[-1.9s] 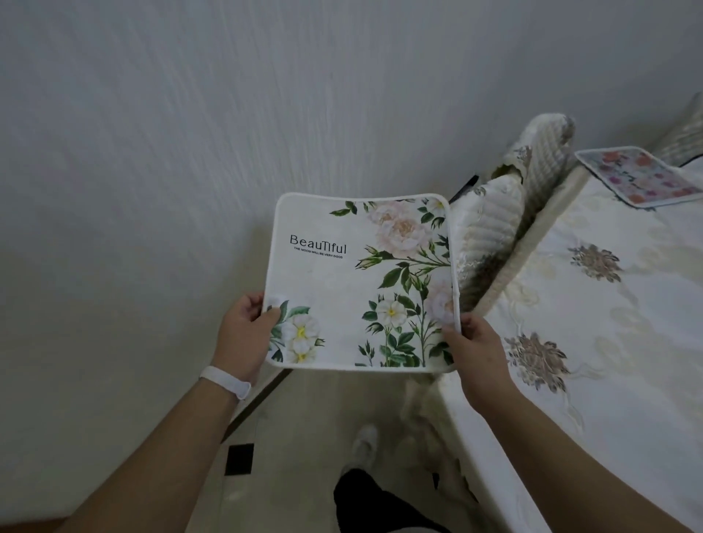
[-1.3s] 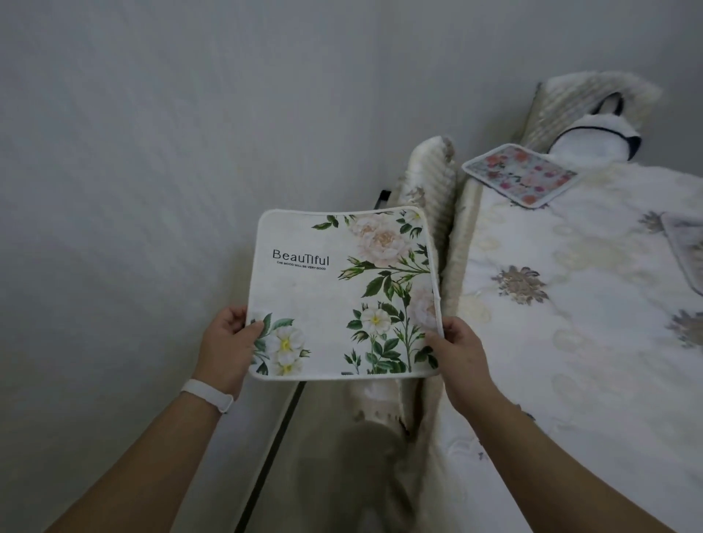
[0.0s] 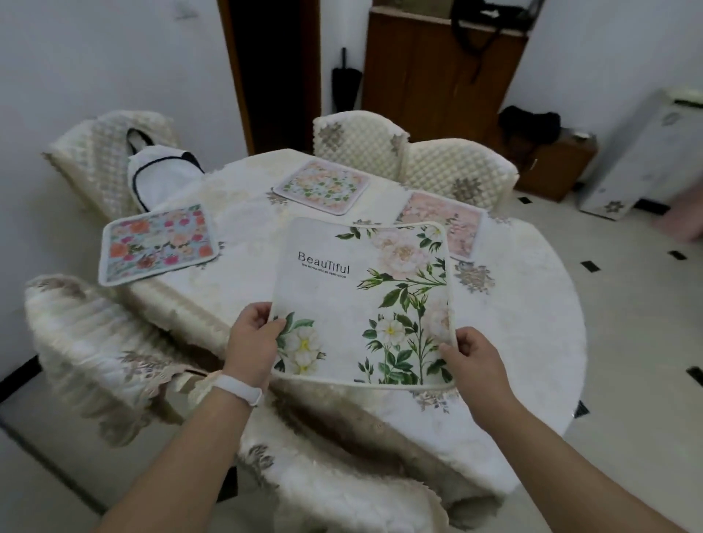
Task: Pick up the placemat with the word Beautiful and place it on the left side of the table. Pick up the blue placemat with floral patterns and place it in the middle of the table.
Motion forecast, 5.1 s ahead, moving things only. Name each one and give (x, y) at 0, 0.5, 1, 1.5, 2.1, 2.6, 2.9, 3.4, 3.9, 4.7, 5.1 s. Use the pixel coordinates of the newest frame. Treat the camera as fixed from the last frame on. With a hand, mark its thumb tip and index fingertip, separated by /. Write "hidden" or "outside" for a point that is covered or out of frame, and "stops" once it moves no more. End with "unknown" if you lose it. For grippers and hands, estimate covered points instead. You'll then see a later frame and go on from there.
white floral placemat with the word Beautiful: (364, 301) (375, 304) (361, 291) (386, 326) (384, 343) (381, 347) (382, 346) (383, 346) (385, 345) stops
left hand: (281, 321)/(280, 312) (295, 308)/(296, 300) (284, 277)/(284, 268) (315, 313)/(319, 303) (319, 330)/(324, 321) (316, 334)/(318, 327) (315, 353)/(317, 328) (315, 367)/(320, 334) (319, 367)/(324, 335) (303, 334)/(310, 317) (222, 278)/(231, 272)
right hand: (442, 344)/(441, 348) (454, 357)/(453, 361) (398, 338)/(395, 339) (425, 373)/(421, 370) (426, 389)/(422, 393) (424, 391)/(425, 391) (411, 403)/(433, 389) (395, 411)/(424, 388) (398, 412)/(427, 391) (387, 371)/(403, 366) (311, 312)/(323, 307)

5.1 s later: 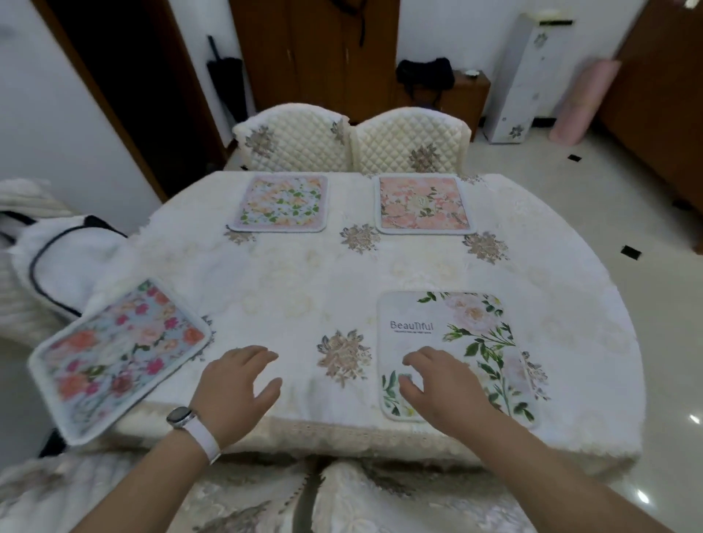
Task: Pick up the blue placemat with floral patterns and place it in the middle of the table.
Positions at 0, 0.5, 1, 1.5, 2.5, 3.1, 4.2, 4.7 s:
blue placemat with pink and orange flowers: (119, 357) (119, 357) (119, 357) (119, 357) (133, 356) (181, 347) (260, 336) (257, 336)
left hand: (278, 380)/(274, 362) (153, 419)/(147, 397) (60, 390)/(69, 371) (42, 364)/(56, 345) (52, 337)/(64, 319) (94, 346)/(95, 344) (196, 355)/(198, 340) (190, 394)/(187, 351)
right hand: (400, 371)/(401, 356) (320, 376)/(321, 354) (205, 371)/(215, 353) (127, 385)/(150, 369) (134, 393)/(160, 369) (214, 371)/(237, 344) (302, 361)/(318, 336) (282, 404)/(314, 361)

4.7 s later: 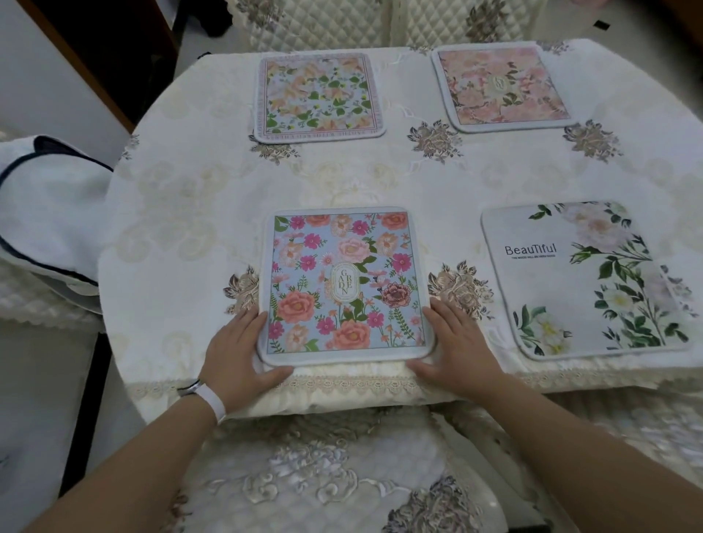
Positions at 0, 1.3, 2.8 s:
left hand: (292, 367)/(262, 312) (295, 377)/(273, 329) (287, 373)/(278, 338)
right hand: (407, 362)/(425, 306) (409, 367)/(418, 319) (410, 365)/(414, 323)

